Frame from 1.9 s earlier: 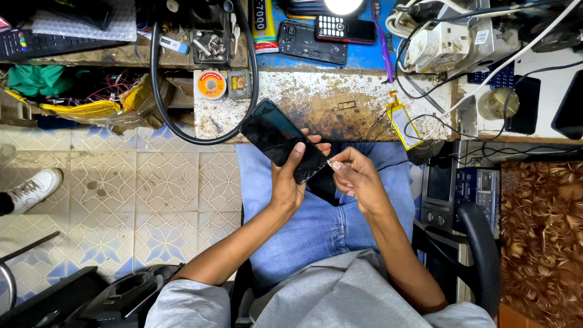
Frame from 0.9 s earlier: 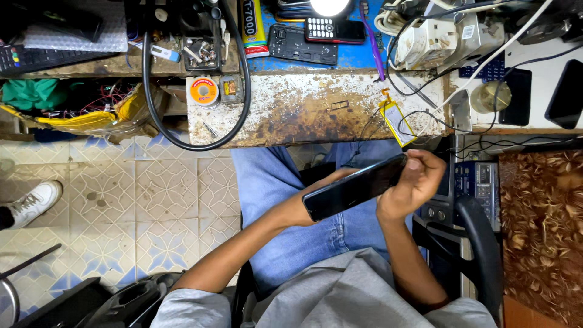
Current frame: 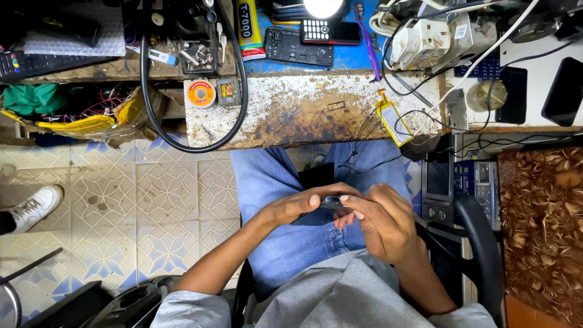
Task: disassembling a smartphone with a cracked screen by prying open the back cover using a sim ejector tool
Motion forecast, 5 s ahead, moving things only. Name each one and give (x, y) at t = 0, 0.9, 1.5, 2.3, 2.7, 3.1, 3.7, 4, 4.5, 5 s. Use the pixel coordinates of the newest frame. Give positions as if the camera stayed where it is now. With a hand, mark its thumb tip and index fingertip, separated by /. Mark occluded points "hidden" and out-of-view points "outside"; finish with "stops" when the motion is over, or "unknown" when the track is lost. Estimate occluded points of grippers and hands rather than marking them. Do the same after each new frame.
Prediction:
blue smartphone with cracked screen: (332, 203) (325, 209) (321, 208) (323, 201) (324, 201) (325, 201) (329, 205) (329, 205) (293, 163) (281, 158)
small metal SIM ejector tool: hidden (347, 188) (346, 184) (344, 178) (357, 185) (353, 175) (356, 178) (358, 178) (331, 117) (341, 109)
left hand: (317, 198)/(365, 197) (334, 193)/(358, 209) (332, 181)/(349, 199) (327, 185)/(359, 187) (317, 188)/(360, 185) (323, 181)/(360, 188) (330, 184)/(361, 188) (315, 172)/(360, 201) (261, 131)/(309, 125) (248, 133)/(288, 119)
right hand: (363, 209)/(341, 199) (359, 193)/(347, 189) (344, 178)/(338, 172) (353, 177)/(348, 175) (364, 186)/(356, 182) (360, 180)/(355, 179) (358, 174)/(360, 174) (355, 179)/(350, 176) (335, 122)/(333, 118) (306, 159)/(309, 138)

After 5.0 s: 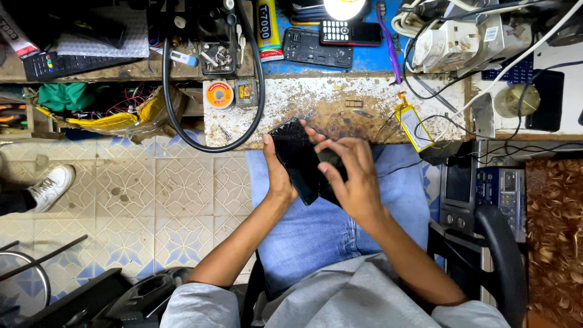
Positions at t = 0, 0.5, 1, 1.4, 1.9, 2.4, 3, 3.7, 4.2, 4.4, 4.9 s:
small metal SIM ejector tool: (362, 114) (362, 114) (362, 114) (362, 114) (362, 114) (358, 118) (349, 138) (347, 137) (344, 160) (343, 171) (361, 181)
left hand: (266, 136)/(305, 122) (275, 141)/(303, 125) (279, 144)/(312, 134) (277, 142)/(310, 134) (267, 144)/(300, 128) (265, 134)/(314, 123) (270, 134)/(316, 125) (273, 135)/(319, 126) (256, 139)/(307, 123) (289, 146)/(307, 122) (308, 162)/(315, 151)
right hand: (322, 165)/(326, 143) (299, 178)/(310, 148) (304, 173)/(316, 148) (300, 174)/(314, 148) (294, 183)/(307, 150) (362, 142)/(363, 126) (361, 146)/(357, 143) (350, 146)/(353, 135) (346, 178)/(348, 174) (350, 180)/(348, 176) (367, 189)/(366, 180)

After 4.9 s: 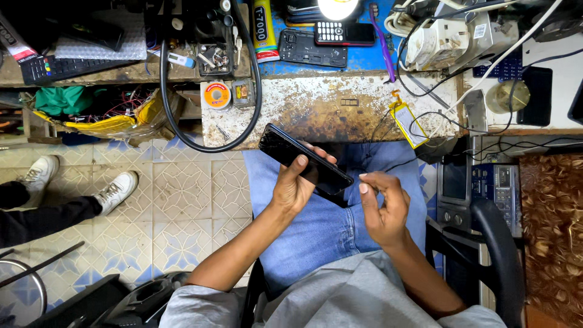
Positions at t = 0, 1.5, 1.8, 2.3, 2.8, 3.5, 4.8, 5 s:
blue smartphone with cracked screen: (306, 159) (300, 156) (298, 154) (368, 176) (340, 220) (342, 201) (337, 203) (334, 199)
small metal SIM ejector tool: (358, 177) (348, 162) (356, 154) (356, 171) (356, 195) (374, 203) (365, 181) (357, 173)
left hand: (306, 160)/(312, 149) (309, 153)/(312, 140) (316, 157)/(306, 128) (363, 199)/(370, 168) (343, 207)/(376, 215) (328, 210)/(378, 187) (349, 195)/(374, 192) (338, 182)/(367, 188)
right hand: (365, 185)/(364, 176) (353, 164)/(352, 160) (362, 155)/(362, 153) (438, 157)/(443, 155) (366, 198)/(365, 194) (378, 205)/(371, 198) (366, 179)/(366, 184) (362, 174)/(360, 175)

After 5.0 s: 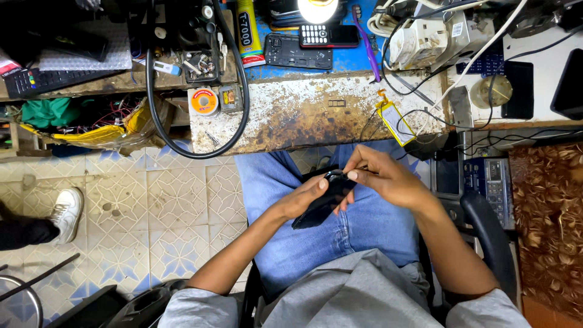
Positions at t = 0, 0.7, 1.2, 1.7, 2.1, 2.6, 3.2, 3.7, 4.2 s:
small metal SIM ejector tool: (345, 173) (358, 185) (358, 172) (352, 164) (359, 172) (362, 179) (361, 178) (354, 169) (364, 182)
left hand: (328, 182)/(357, 188) (313, 187)/(357, 194) (324, 182)/(357, 177) (328, 176)/(352, 171) (331, 188)/(359, 175) (328, 194)/(360, 181) (331, 193)/(360, 178) (332, 181)/(353, 180) (336, 187)/(358, 197)
right hand: (351, 174)/(349, 175) (368, 184)/(361, 183) (366, 175)/(361, 174) (357, 168)/(353, 167) (368, 174)/(362, 173) (369, 185)/(361, 183) (366, 182)/(360, 181) (359, 169)/(357, 171) (366, 176)/(369, 180)

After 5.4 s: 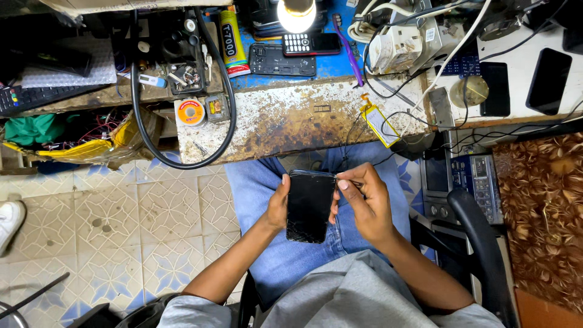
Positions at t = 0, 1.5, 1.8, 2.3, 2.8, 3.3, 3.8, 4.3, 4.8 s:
blue smartphone with cracked screen: (310, 207) (308, 194) (305, 193) (304, 187) (306, 190) (304, 186) (302, 185) (300, 181) (284, 173)
small metal SIM ejector tool: (336, 177) (329, 159) (323, 165) (323, 163) (323, 161) (324, 156) (322, 163) (311, 160) (301, 172)
left hand: (295, 171)/(336, 184) (284, 158)/(331, 168) (277, 164)/(316, 164) (281, 169)/(305, 176) (281, 166)/(295, 175) (274, 151)/(296, 165) (267, 166)/(288, 185) (262, 153)/(286, 166) (265, 147)/(276, 149)
right hand: (343, 183)/(337, 179) (333, 160)/(330, 154) (328, 166)/(323, 158) (318, 160)/(317, 157) (328, 160)/(324, 154) (318, 156)/(315, 152) (315, 164)/(312, 161) (317, 161)/(313, 157) (307, 178)/(306, 174)

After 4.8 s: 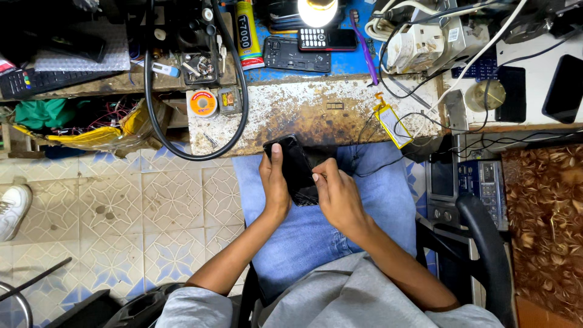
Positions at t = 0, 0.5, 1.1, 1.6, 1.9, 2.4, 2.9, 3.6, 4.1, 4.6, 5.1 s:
blue smartphone with cracked screen: (294, 170) (297, 179) (290, 172) (289, 168) (290, 168) (294, 163) (282, 156) (260, 151) stops
small metal SIM ejector tool: (311, 170) (300, 182) (300, 187) (303, 186) (304, 184) hidden hidden (364, 141) (365, 140) (365, 139) (360, 137)
left hand: (276, 143)/(287, 145) (276, 150)/(285, 141) (280, 158)/(305, 146) (274, 158)/(276, 133) (275, 155)/(278, 134) (303, 159)/(296, 136) (277, 151)/(278, 123) (237, 145)/(271, 121) stops
right hand: (317, 176)/(317, 172) (305, 182)/(303, 177) (309, 187)/(306, 186) (308, 188)/(308, 185) (305, 186)/(308, 183) (311, 178)/(315, 176) (348, 160)/(349, 159) (373, 142)/(372, 140) (373, 142)/(370, 139) (373, 142)/(370, 139) (366, 140)/(361, 133)

